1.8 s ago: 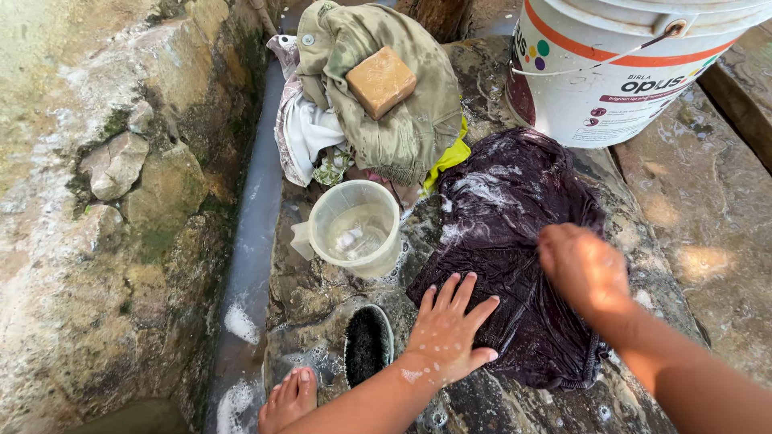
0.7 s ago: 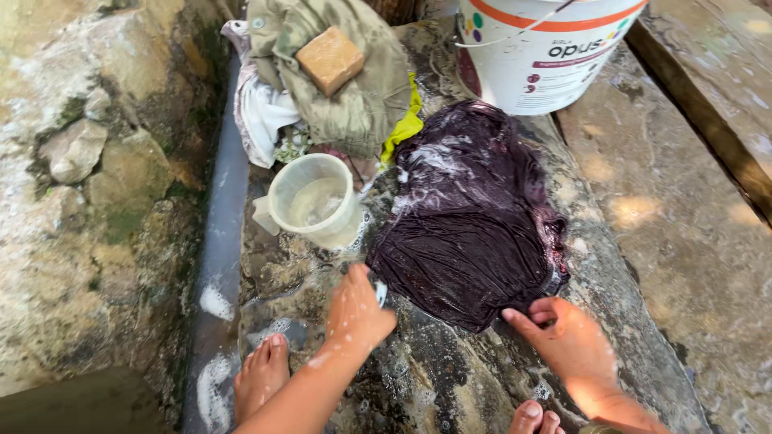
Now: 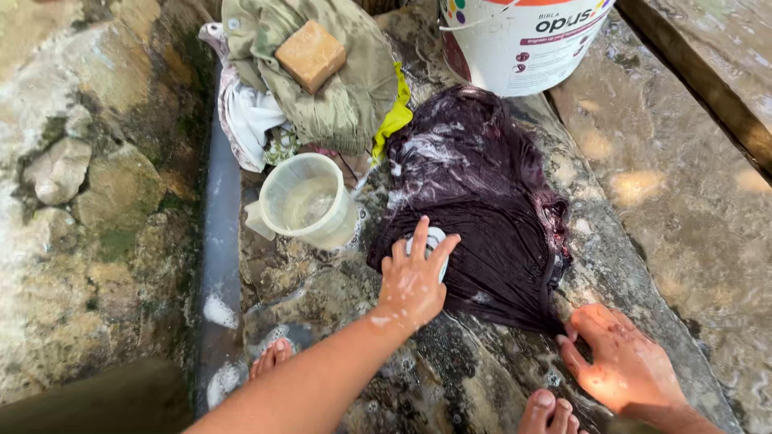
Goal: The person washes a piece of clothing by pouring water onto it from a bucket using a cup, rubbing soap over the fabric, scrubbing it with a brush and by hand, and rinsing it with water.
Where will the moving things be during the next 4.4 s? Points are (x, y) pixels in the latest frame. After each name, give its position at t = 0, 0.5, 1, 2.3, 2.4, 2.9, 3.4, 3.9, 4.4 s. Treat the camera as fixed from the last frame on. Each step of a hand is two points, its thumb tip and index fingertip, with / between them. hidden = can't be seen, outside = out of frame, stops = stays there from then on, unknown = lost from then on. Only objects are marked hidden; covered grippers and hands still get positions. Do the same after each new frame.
dark purple garment: (473, 211) (474, 204) (478, 208) (497, 215) (488, 222) (487, 188) (498, 255) (479, 256) (473, 237)
white oval scrub brush: (427, 251) (459, 191) (408, 184) (460, 184) (417, 163) (473, 244) (423, 221) (459, 150) (445, 127)
left hand: (432, 281)/(455, 233) (458, 188)/(445, 180) (459, 188)/(442, 174) (463, 222)/(461, 206) (442, 182)/(437, 173) (468, 215)/(454, 181) (428, 243)/(453, 211) (487, 178)/(489, 169) (486, 143)/(488, 128)
right hand: (555, 334)/(563, 310) (557, 373)/(543, 339) (569, 356)/(553, 345) (531, 317)/(543, 278) (532, 319)/(544, 267) (525, 326)/(516, 269) (500, 301)/(488, 280) (499, 259)/(496, 251) (532, 221)/(583, 186)

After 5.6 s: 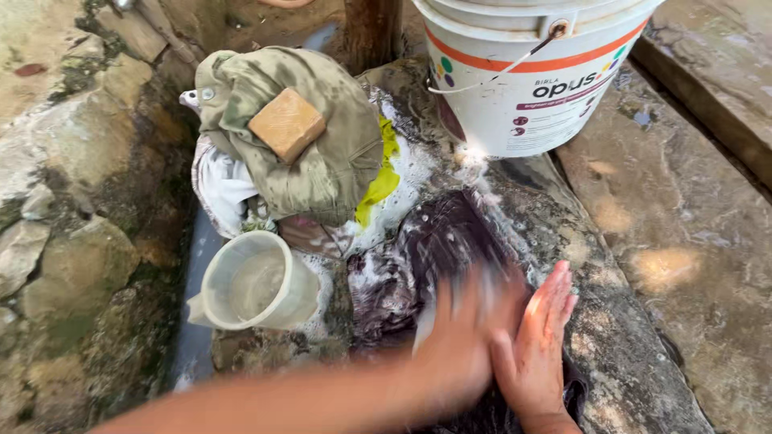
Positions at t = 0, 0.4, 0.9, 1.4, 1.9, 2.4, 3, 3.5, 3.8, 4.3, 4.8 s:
dark purple garment: (446, 277) (469, 310) (458, 291) (451, 318) (450, 304) (489, 264) (485, 268) (470, 297) stops
white oval scrub brush: (446, 319) (405, 327) (406, 356) (417, 244) (294, 356) (293, 362) (293, 362) (293, 362) (293, 362) (293, 362) (323, 368)
translucent plastic mug: (257, 283) (257, 283) (257, 283) (257, 283) (257, 283) (257, 283) (257, 283) (276, 271) (324, 304) (281, 265) (278, 267)
left hand: (485, 310)/(495, 262) (421, 294)/(438, 261) (445, 301)/(452, 262) (451, 255)/(459, 232) (364, 329)/(346, 281) (389, 201)/(383, 195) (325, 332)/(342, 324) (250, 289)/(256, 279) (304, 306)/(321, 253) (243, 271)/(254, 253) (343, 402)/(372, 327)
right hand: (495, 326)/(562, 269) (477, 350)/(532, 273) (507, 346)/(554, 272) (536, 332)/(570, 271) (462, 218)/(479, 182) (613, 95)/(606, 88) (606, 362)/(580, 336) (438, 340)/(437, 297) (409, 362)/(451, 301) (423, 374)/(452, 313) (447, 399)/(477, 325)

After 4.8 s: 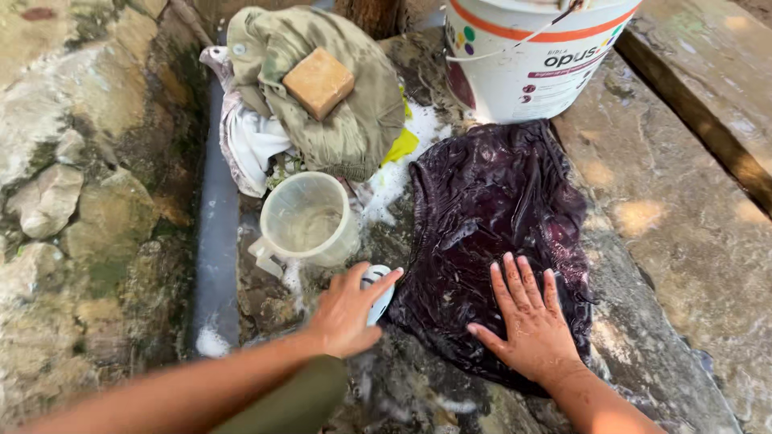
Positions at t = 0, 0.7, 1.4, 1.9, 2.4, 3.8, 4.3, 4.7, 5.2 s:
dark purple garment: (495, 247) (514, 236) (509, 234) (514, 231) (511, 233) (498, 240) (509, 244) stops
white oval scrub brush: (374, 295) (523, 303) (434, 266) (451, 243) (424, 222) (444, 316) (390, 279) (438, 306) (400, 277)
left hand: (380, 333)/(405, 268) (513, 303)/(511, 256) (439, 243)/(436, 204) (457, 226)/(452, 209) (429, 245)/(441, 205) (463, 306)/(476, 274) (479, 327)/(488, 292) (450, 301)/(460, 266) (431, 292)/(448, 264)
right hand: (471, 326)/(498, 263) (556, 309)/(574, 252) (526, 330)/(550, 263) (529, 336)/(552, 261) (497, 341)/(517, 272) (489, 356)/(509, 288) stops

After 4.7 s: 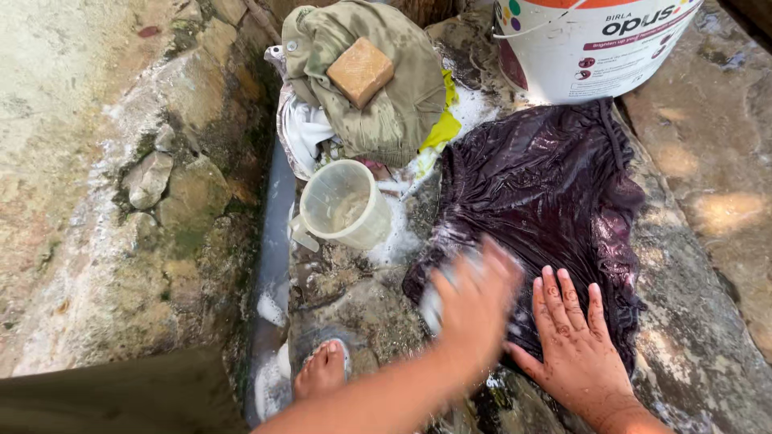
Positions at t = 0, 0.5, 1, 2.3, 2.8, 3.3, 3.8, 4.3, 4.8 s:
dark purple garment: (533, 229) (535, 226) (531, 232) (529, 223) (534, 227) (532, 225) (535, 221) (508, 220) (555, 234)
white oval scrub brush: (458, 293) (421, 261) (435, 300) (448, 290) (421, 274) (434, 264) (455, 250) (496, 337) (528, 221)
left hand: (479, 289)/(492, 254) (458, 279)/(479, 252) (459, 292)/(478, 258) (464, 277)/(472, 235) (466, 285)/(471, 250) (475, 282)/(477, 246) (448, 274)/(454, 229) (501, 308)/(502, 265) (564, 234)/(569, 212)
right hand: (506, 350)/(538, 282) (504, 348)/(537, 280) (502, 350)/(537, 281) (504, 346)/(537, 276) (510, 350)/(540, 280) (543, 325)/(554, 269) (520, 355)/(518, 308) (572, 423)/(543, 390) outside/(583, 422)

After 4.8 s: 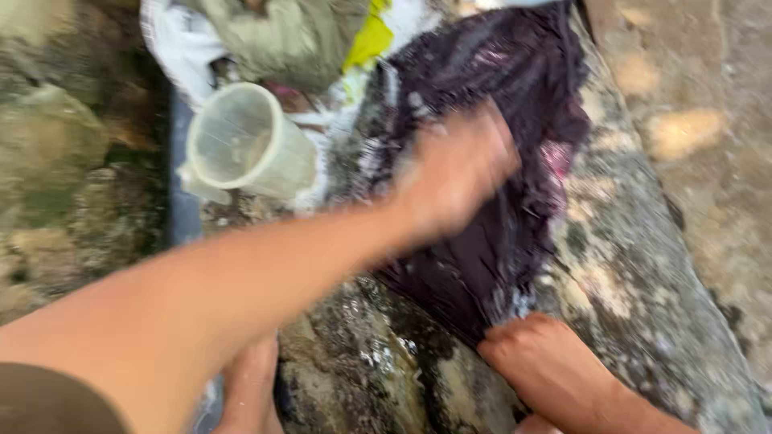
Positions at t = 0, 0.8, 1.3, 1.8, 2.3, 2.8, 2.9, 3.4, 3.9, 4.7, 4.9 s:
dark purple garment: (476, 169) (455, 171) (442, 165) (453, 154) (465, 231) (453, 230) (432, 212) (442, 237) (448, 240) (433, 246) (426, 260)
white oval scrub brush: (444, 157) (483, 211) (416, 156) (350, 259) (323, 235) (372, 160) (424, 247) (458, 134) (409, 101) (369, 128) (367, 148)
left hand: (482, 170)/(488, 143) (502, 172)/(514, 140) (422, 177)/(433, 134) (373, 258)/(363, 206) (352, 253)/(348, 226) (413, 139)/(394, 105) (451, 200)/(443, 159) (488, 156)/(493, 115) (453, 108)/(458, 69) (369, 155)/(398, 113) (362, 151)/(399, 119)
right hand: (512, 380)/(498, 359) (500, 370)/(502, 375) (494, 369)/(495, 364) (462, 292)/(442, 270) (432, 275)/(435, 238) (454, 277)/(519, 202) (469, 278)/(537, 203) (500, 283)/(573, 212) (497, 281)/(566, 214) (462, 281)/(521, 208) (467, 272)/(506, 221)

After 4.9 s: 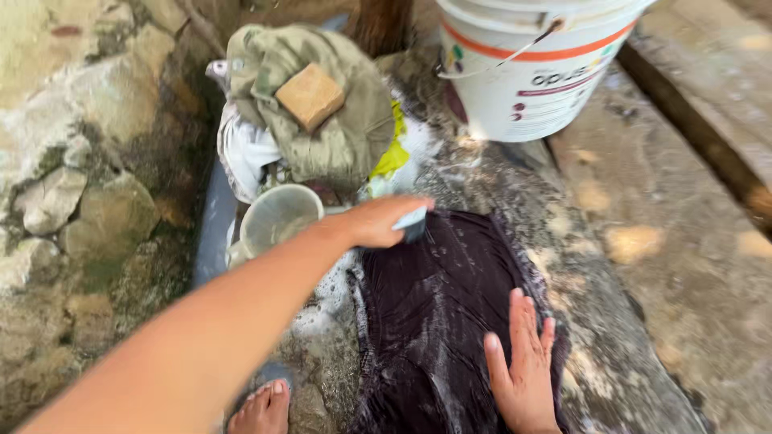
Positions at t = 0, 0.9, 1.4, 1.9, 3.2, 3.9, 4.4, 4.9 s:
dark purple garment: (452, 323) (451, 344) (420, 289) (457, 267) (454, 203) (504, 213) (500, 254) (491, 199)
white oval scrub brush: (408, 224) (306, 367) stops
left hand: (395, 226)/(428, 202) (536, 331)/(528, 306) (398, 277)/(475, 189) (497, 75)/(490, 34) outside/(531, 50) (433, 54)/outside (447, 103)/(470, 74) (391, 244)/(392, 205)
right hand: (490, 335)/(521, 292) (554, 360)/(578, 375) (494, 247)/(486, 197) (546, 289)/(512, 242) (525, 122)/(486, 133) (688, 130)/(639, 148) (674, 151)/(641, 119) (590, 225)/(565, 211)

